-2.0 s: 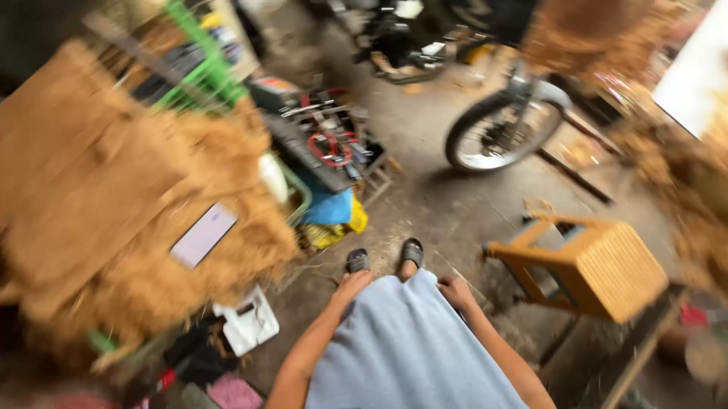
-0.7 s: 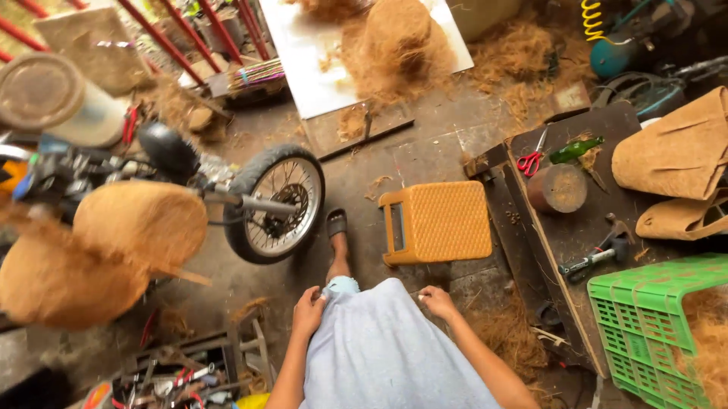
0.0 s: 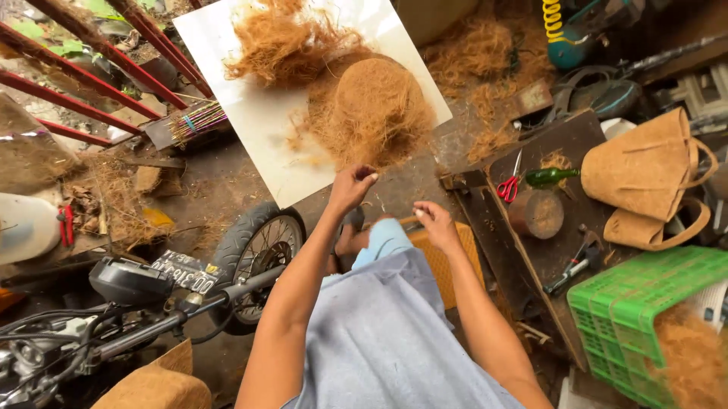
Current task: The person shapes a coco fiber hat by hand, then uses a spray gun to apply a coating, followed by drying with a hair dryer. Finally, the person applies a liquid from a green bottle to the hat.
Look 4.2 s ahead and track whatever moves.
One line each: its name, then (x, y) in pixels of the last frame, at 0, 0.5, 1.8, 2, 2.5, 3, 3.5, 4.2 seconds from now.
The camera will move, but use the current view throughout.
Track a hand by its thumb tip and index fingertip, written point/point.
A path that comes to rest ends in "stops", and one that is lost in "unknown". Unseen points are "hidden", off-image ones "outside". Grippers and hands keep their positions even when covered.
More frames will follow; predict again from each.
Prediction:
loose tuft of coco fiber: (378, 136) (388, 126) (396, 123) (394, 124) (395, 122) (394, 123) (390, 120) (395, 127)
left hand: (377, 178)/(374, 173) (363, 140)/(363, 138) (410, 139)/(408, 138) (408, 145)/(409, 144) (410, 139)/(407, 138) (400, 135)/(393, 138) (403, 141)/(393, 143) (385, 151)/(376, 154)
right hand: (417, 213)/(413, 204) (419, 124)/(418, 120) (416, 134)/(411, 128) (411, 135)/(409, 133) (412, 133)/(412, 132) (416, 144)/(415, 140) (409, 128)/(408, 126) (416, 123)/(415, 119)

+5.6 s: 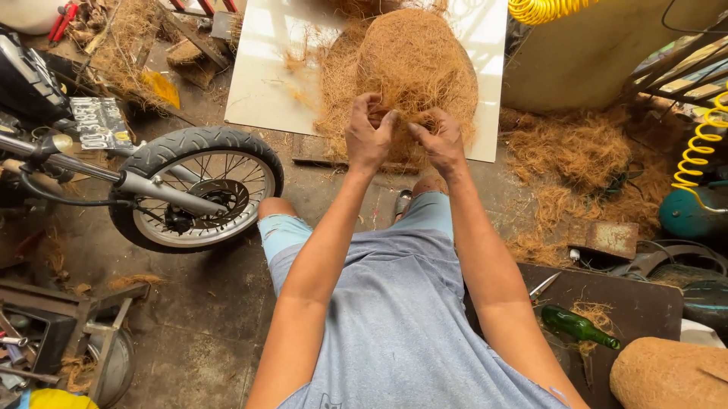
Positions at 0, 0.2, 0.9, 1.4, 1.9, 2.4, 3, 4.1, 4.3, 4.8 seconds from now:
loose tuft of coco fiber: (412, 100) (411, 98) (415, 109) (415, 106) (418, 110) (410, 112) (413, 110) (415, 108) (414, 107) (424, 113)
left hand: (391, 114)/(379, 99) (394, 114)/(380, 94) (399, 134)/(387, 123) (415, 145)/(414, 140) (410, 142)/(410, 141) (376, 112)/(351, 97) (376, 98)/(374, 98) (412, 122)/(401, 84) (401, 118)/(391, 84) (417, 135)/(421, 103)
right hand: (408, 125)/(410, 122) (402, 126)/(403, 121) (427, 159)/(439, 135) (433, 130)/(442, 112) (447, 126)/(455, 122) (456, 109)/(469, 105) (455, 102)/(455, 99) (421, 104)/(428, 109) (435, 107)/(440, 112) (471, 122)/(476, 105)

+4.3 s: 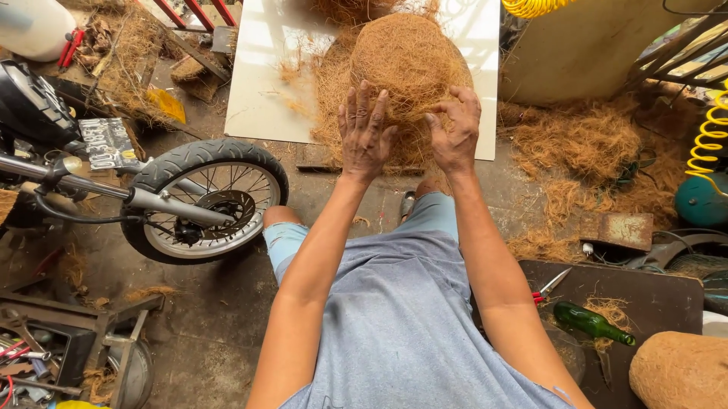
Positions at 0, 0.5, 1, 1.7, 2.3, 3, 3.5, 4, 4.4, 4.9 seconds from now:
green spray gun with metal cup: hidden hidden hidden hidden hidden hidden outside outside outside (665, 176)
left hand: (395, 123)/(382, 90) (412, 139)/(413, 108) (403, 168)/(395, 154) (397, 153)/(401, 153) (395, 153)/(392, 145) (509, 117)/(511, 80) (541, 27)/(526, 36) (550, 16)/(549, 7) (636, 54)/outside (578, 205)/(605, 199)
right hand: (427, 110)/(433, 115) (466, 123)/(469, 106) (462, 149)/(459, 130) (430, 145)/(433, 150) (476, 148)/(473, 134) outside outside outside (638, 90)/(624, 82) (567, 234)/(573, 202)

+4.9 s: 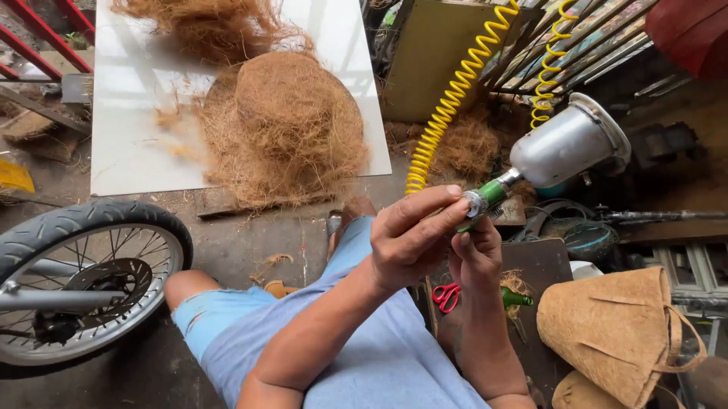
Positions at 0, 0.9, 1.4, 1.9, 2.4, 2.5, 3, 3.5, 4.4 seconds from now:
green spray gun with metal cup: (514, 176) (524, 206) (515, 201) (493, 195) (473, 202) (471, 206) (443, 226) (429, 221) (440, 232)
left hand: (457, 218)/(473, 209) (443, 311)/(449, 304) (431, 316)/(438, 318) (423, 254)/(426, 251) (388, 265)/(398, 257) (382, 269)/(386, 256) (358, 253)/(358, 265) (348, 257)/(355, 261) (351, 274)/(362, 269)
right hand: (461, 236)/(459, 208) (462, 267)/(466, 226) (457, 267)/(458, 226) (448, 254)/(445, 234) (436, 255)/(433, 236) (435, 256)/(433, 237) (405, 251)/(408, 234) (398, 253)/(399, 237) (403, 260)/(400, 251)

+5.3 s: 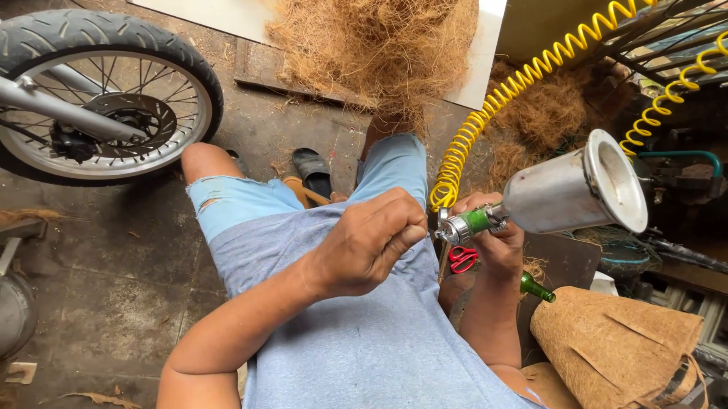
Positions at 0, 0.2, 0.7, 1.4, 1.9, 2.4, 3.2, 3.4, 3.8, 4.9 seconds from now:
green spray gun with metal cup: (507, 211) (498, 208) (472, 196) (471, 187) (487, 188) (496, 197) (498, 202) (494, 202) (488, 217) (493, 224)
left hand: (427, 227)/(423, 237) (429, 227)/(422, 234) (402, 212)/(395, 229) (400, 208)/(397, 224) (420, 214)/(423, 210) (434, 233)/(442, 234) (435, 245)/(430, 243) (437, 241)/(437, 237) (434, 231)/(436, 229) (427, 242)/(416, 240)
right hand: (472, 225)/(467, 211) (457, 224)/(459, 205) (448, 223)/(447, 207) (451, 218)/(449, 203) (457, 221)/(455, 202) (462, 233)/(460, 215) (468, 229)/(462, 214) (463, 227)/(459, 213) (454, 242)/(445, 232) (471, 247)/(455, 241)

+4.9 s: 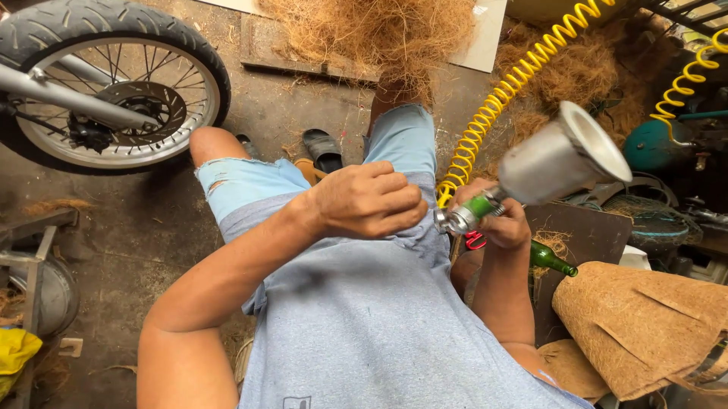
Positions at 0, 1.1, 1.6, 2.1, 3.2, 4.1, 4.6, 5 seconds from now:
green spray gun with metal cup: (503, 191) (472, 172) (466, 167) (464, 166) (483, 174) (436, 219) (448, 218) (483, 190)
left hand: (424, 208)/(415, 207) (409, 190)/(403, 208) (404, 188)/(405, 206) (400, 185)/(404, 203) (410, 190)/(414, 211) (410, 202)/(412, 217) (463, 202)/(456, 214) (397, 144)/(396, 127)
right hand: (479, 216)/(463, 211) (455, 203)/(446, 194) (451, 200)/(443, 198) (450, 199)/(444, 190) (457, 204)/(446, 196) (463, 221)/(472, 215) (466, 207)/(472, 213) (436, 202)/(446, 209)

